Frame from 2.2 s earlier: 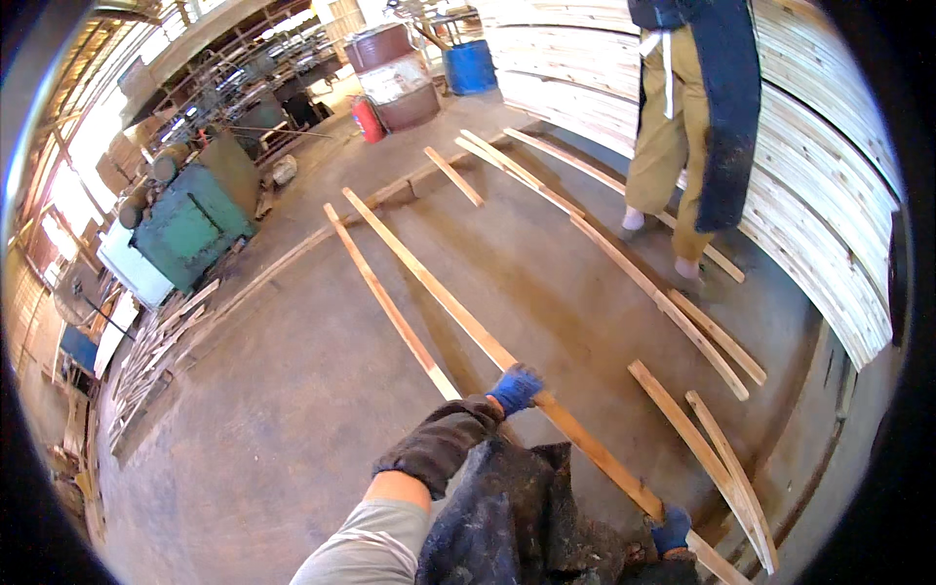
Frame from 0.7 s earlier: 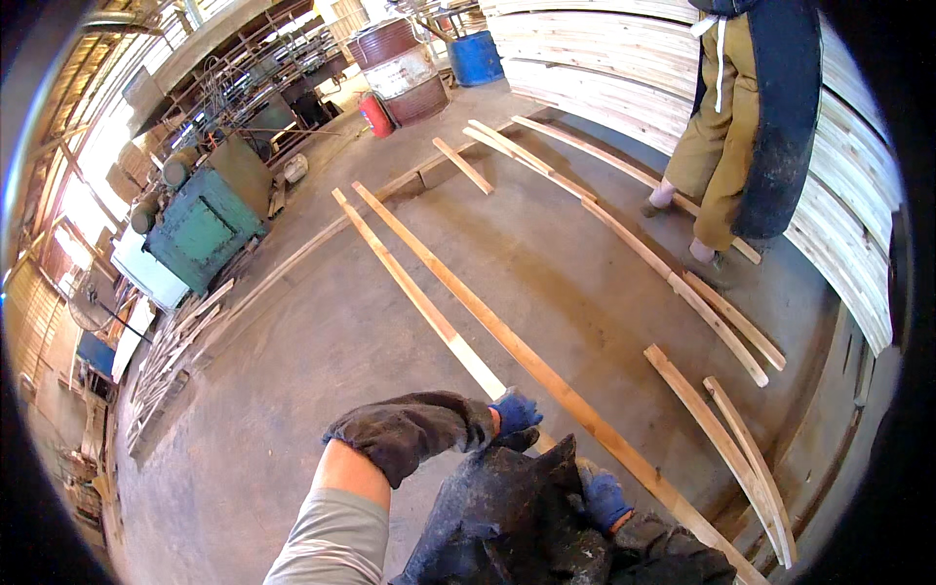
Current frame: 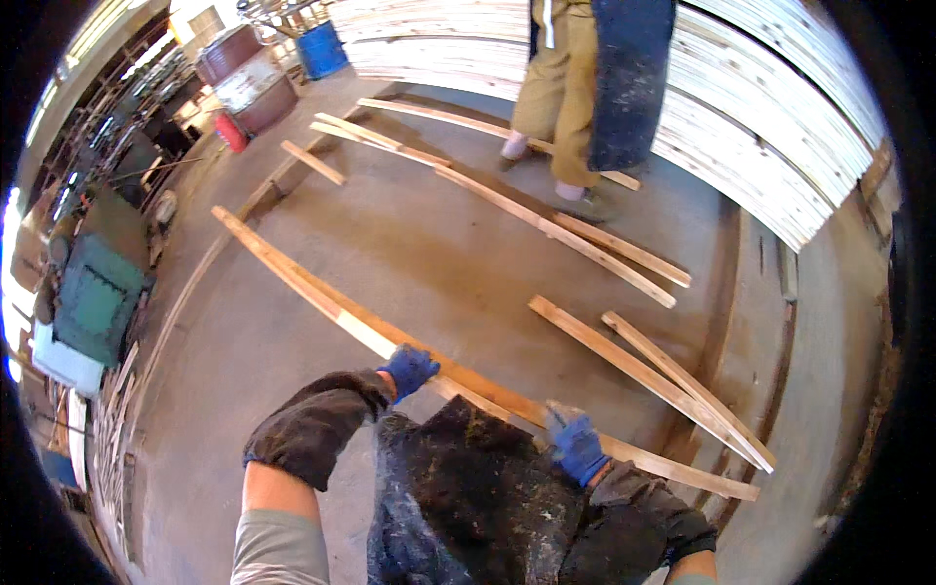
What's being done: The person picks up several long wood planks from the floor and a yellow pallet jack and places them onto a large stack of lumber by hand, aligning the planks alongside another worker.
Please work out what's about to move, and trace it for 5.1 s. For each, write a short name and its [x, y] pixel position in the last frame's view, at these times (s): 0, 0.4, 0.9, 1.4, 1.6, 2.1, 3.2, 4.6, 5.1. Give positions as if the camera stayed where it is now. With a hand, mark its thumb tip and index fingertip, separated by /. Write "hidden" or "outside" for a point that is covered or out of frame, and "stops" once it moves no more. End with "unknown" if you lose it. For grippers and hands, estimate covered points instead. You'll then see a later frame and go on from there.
short wooden plank: [643, 373] [636, 371] [623, 378] [652, 464] [648, 463] [650, 461] [662, 471] [633, 455] [633, 455]
left hand: [427, 377]/[429, 370] [421, 366]/[425, 353] [427, 371]/[433, 351] [424, 371]/[431, 352] [423, 371]/[430, 352] [422, 371]/[429, 352] [409, 368]/[419, 348] [422, 366]/[424, 333] [416, 382]/[410, 345]
right hand: [542, 440]/[549, 410] [640, 399]/[654, 370] [642, 410]/[653, 389] [669, 492]/[681, 461] [660, 492]/[671, 462] [659, 482]/[669, 453] [638, 482]/[650, 457] [628, 473]/[642, 443] [632, 471]/[649, 437]

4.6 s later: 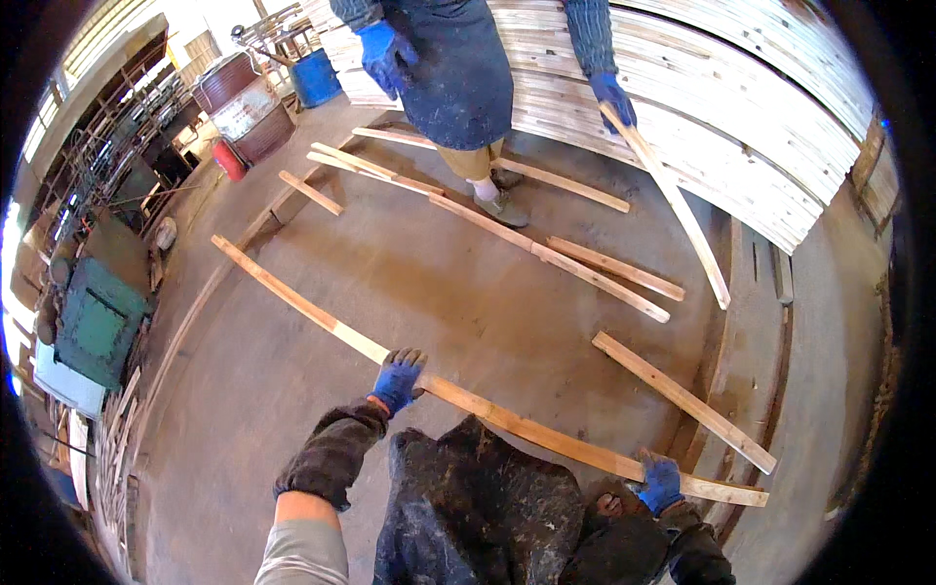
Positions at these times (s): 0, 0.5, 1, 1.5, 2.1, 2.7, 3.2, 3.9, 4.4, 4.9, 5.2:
medium wooden plank: [500, 162] [500, 162] [500, 162] [500, 162] [500, 162] [500, 162] [539, 173] [547, 195] [552, 285] [370, 350] [304, 328]
short wooden plank: [676, 202] [676, 202] [676, 202] [676, 202] [677, 303] [663, 290] stops
left hand: [423, 390]/[424, 359] [418, 406]/[410, 370] [414, 409]/[410, 371] [414, 413]/[410, 376] [413, 411]/[406, 375] [542, 381]/[525, 349] [543, 398]/[533, 366] [545, 386]/[533, 352] [533, 350]/[523, 337] [425, 376]/[425, 368] [401, 398]/[391, 386]
right hand: [628, 485]/[641, 455] [632, 483]/[647, 449] [640, 359]/[650, 333] [627, 315]/[631, 300] [646, 319]/[652, 305] [658, 275]/[667, 258] [614, 243]/[626, 217] [675, 290]/[680, 278] [656, 458]/[668, 439] [565, 470]/[571, 443] [445, 410]/[453, 388]

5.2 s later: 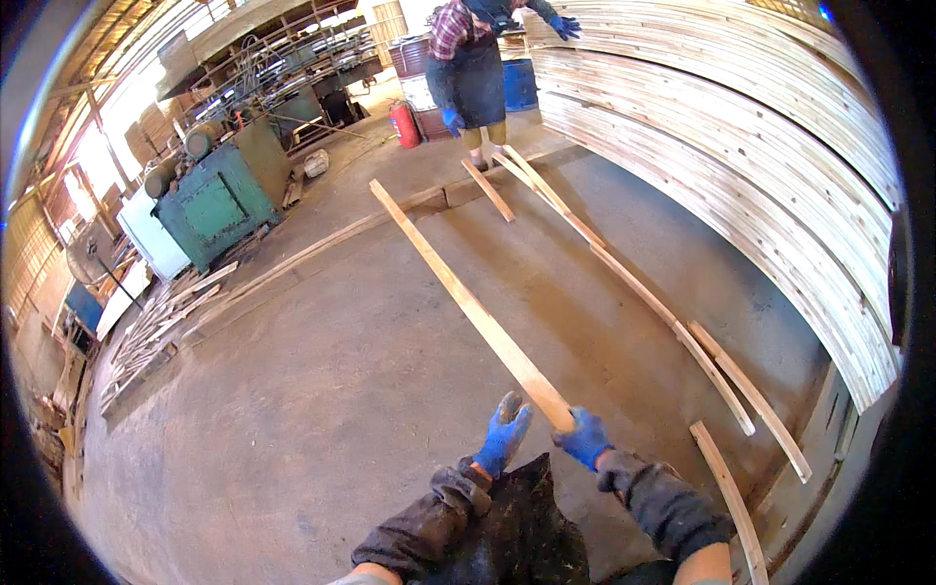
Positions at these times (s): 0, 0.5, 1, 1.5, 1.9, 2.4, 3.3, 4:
medium wooden plank: [471, 307] [456, 293] [460, 289] [468, 288] [478, 296] stops
short wooden plank: [760, 402] [760, 402] [760, 402] [760, 402] [760, 402] [760, 402] [758, 445] [745, 479]
left hand: [528, 407]/[518, 393] [513, 416]/[496, 399] [508, 417]/[491, 404] [500, 422]/[491, 410] [494, 377]/[496, 379] [498, 352]/[506, 358] [485, 357]/[497, 367] [496, 361]/[504, 368]
right hand: [556, 434]/[568, 418] [522, 394]/[540, 375] [513, 382]/[529, 369] [515, 389]/[535, 368] [670, 483]/[692, 459] [721, 530]/[739, 513] [751, 503]/[767, 490] [759, 465]/[775, 448]

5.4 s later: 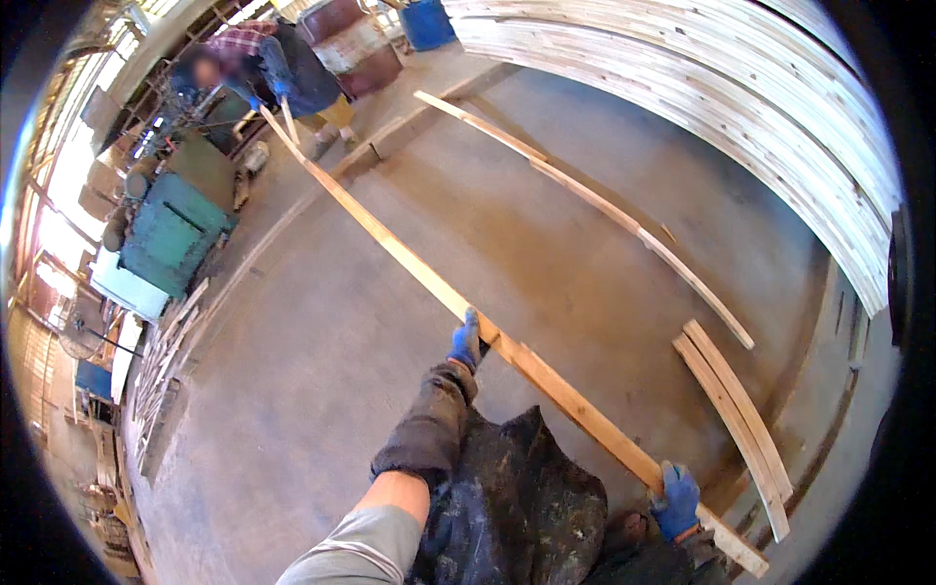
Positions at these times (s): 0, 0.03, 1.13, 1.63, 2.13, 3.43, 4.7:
short wooden plank: [746, 402] [746, 402] [746, 402] [746, 402] [748, 413] [712, 529] [708, 529]
short wooden plank: [592, 421] [593, 419] [560, 401] [580, 411] [620, 447] stops
left hand: [469, 309]/[480, 313] [468, 309]/[479, 313] [471, 308]/[479, 313] [455, 306]/[471, 311] [454, 319]/[429, 310] [547, 412]/[564, 388] [549, 409]/[565, 389]
right hand: [651, 492]/[664, 464] [650, 492]/[663, 464] [632, 481]/[645, 451] [624, 471]/[641, 443] [715, 422]/[740, 398] [716, 558]/[739, 538] [713, 552]/[733, 535]

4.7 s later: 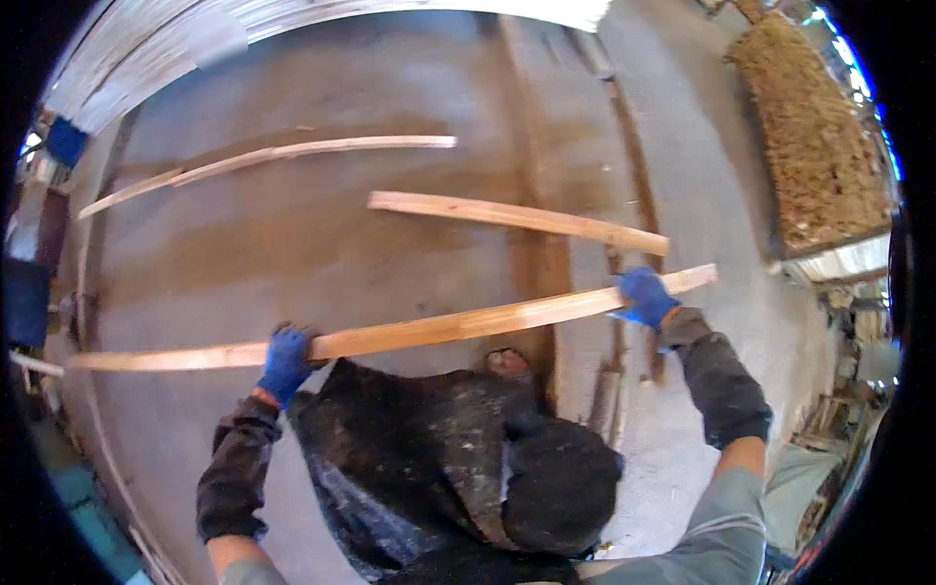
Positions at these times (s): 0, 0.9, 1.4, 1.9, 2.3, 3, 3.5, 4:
long wooden plank: [388, 342] [388, 342] [388, 342] [388, 342] [388, 342] [388, 342] [308, 329] [256, 332]
medium wooden plank: [183, 358] [183, 358] [183, 358] [183, 358] [183, 358] [183, 358] [144, 367] [137, 350]
short wooden plank: [585, 304] [597, 293] [602, 288] [604, 291] [606, 299] [564, 310] [541, 303] hidden
short wooden plank: [388, 336] [388, 336] [388, 336] [388, 336] [388, 336] [388, 336] [303, 348] hidden
left hand: [333, 355]/[325, 330] [348, 352]/[338, 323] [362, 367]/[350, 326] [448, 353]/[450, 312] [445, 348]/[447, 316] [318, 336]/[294, 317] [198, 392]/[213, 389] [199, 344]/[222, 344]

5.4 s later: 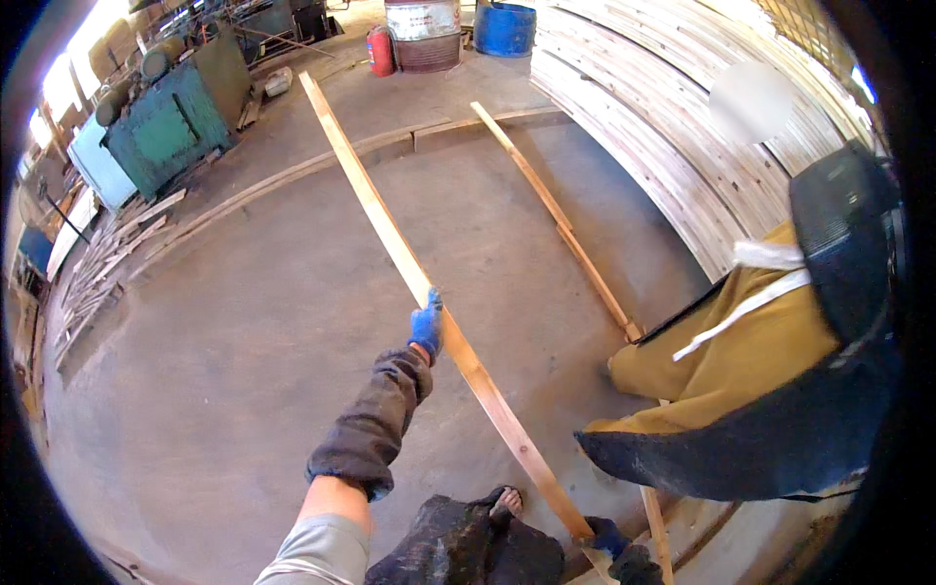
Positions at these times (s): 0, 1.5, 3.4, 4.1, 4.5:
right hand: [572, 539]/[573, 524] [172, 452]/[219, 377] [298, 453]/[308, 423] [211, 444]/[199, 409] [52, 270]/[61, 265]

